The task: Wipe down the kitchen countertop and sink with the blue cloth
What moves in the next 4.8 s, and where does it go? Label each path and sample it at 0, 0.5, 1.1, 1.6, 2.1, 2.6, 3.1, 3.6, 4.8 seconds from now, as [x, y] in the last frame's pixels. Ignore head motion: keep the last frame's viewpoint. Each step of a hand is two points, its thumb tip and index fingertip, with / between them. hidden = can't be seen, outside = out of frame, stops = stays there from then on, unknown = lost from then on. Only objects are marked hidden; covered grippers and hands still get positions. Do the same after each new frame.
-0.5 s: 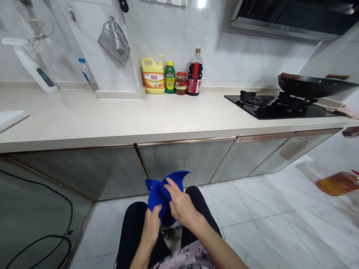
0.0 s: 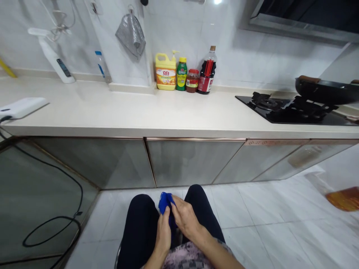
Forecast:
blue cloth: [166, 202] [163, 201] [153, 192] [156, 198] [159, 201] [161, 196] [174, 124] [171, 115] [169, 115]
left hand: [168, 206]/[171, 204] [164, 206]/[168, 201] [140, 192]/[146, 182] [141, 195]/[145, 184] unknown
right hand: [172, 204]/[165, 197] [163, 218]/[157, 200] [180, 209]/[173, 216] [173, 210]/[174, 213] [183, 200]/[181, 195] [191, 187]/[185, 184] [208, 90]/[204, 91] [192, 89]/[188, 86] [198, 106]/[194, 106]

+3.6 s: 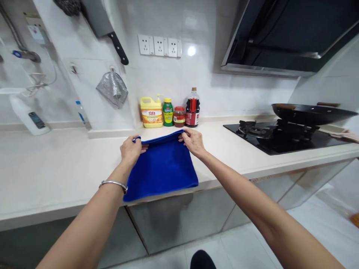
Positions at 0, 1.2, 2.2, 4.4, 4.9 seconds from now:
blue cloth: [162, 166] [159, 165] [160, 165] [221, 149] [236, 140]
left hand: [139, 141]/[140, 135] [128, 157]/[128, 158] unknown
right hand: [183, 134]/[178, 131] [192, 149]/[187, 149] [184, 149]/[185, 148] [215, 158]/[214, 149] [223, 139]/[232, 137]

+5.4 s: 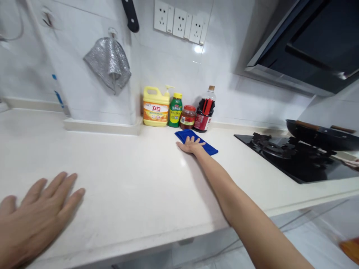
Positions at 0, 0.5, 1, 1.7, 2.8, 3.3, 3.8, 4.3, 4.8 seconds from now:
blue cloth: [196, 141] [161, 148] [174, 180] [203, 163] [165, 192] [204, 187] [257, 177] [177, 185] [80, 198]
left hand: [68, 204]/[80, 195] [77, 191]/[74, 177] [78, 189]/[74, 174] [79, 187]/[74, 173] unknown
right hand: [176, 142]/[188, 137] [145, 158]/[153, 145] [167, 161]/[164, 159] [198, 158]/[193, 151] [152, 186]/[160, 168] [195, 183]/[191, 168] [251, 172]/[249, 163] [166, 181]/[171, 167] [54, 194]/[86, 173]

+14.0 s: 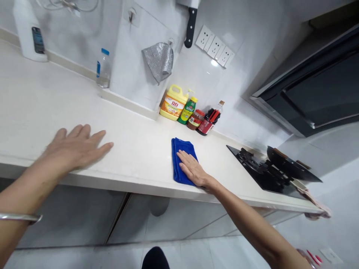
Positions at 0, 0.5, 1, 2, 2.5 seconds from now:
blue cloth: [185, 161] [143, 152] [106, 131] [134, 134] [184, 151]
left hand: [108, 144]/[103, 133] [111, 142]/[102, 133] [93, 127]/[88, 121] [84, 125]/[74, 121] [91, 126]/[83, 133]
right hand: [180, 164]/[177, 154] [132, 155]/[136, 143] [77, 147]/[87, 124] [125, 134]/[127, 127] [178, 151]/[176, 144]

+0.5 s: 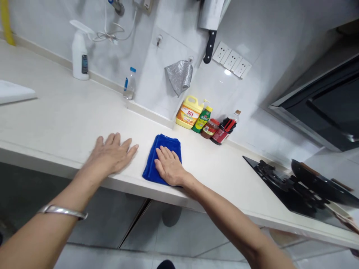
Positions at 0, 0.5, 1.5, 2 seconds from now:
blue cloth: [163, 159] [132, 138] [155, 141] [200, 159]
left hand: [137, 149]/[129, 140] [124, 135]/[119, 129] [119, 133]/[110, 129] [123, 134]/[115, 139]
right hand: [154, 161]/[157, 150] [110, 152]/[117, 131] [147, 141]/[149, 134] [194, 160]/[192, 152]

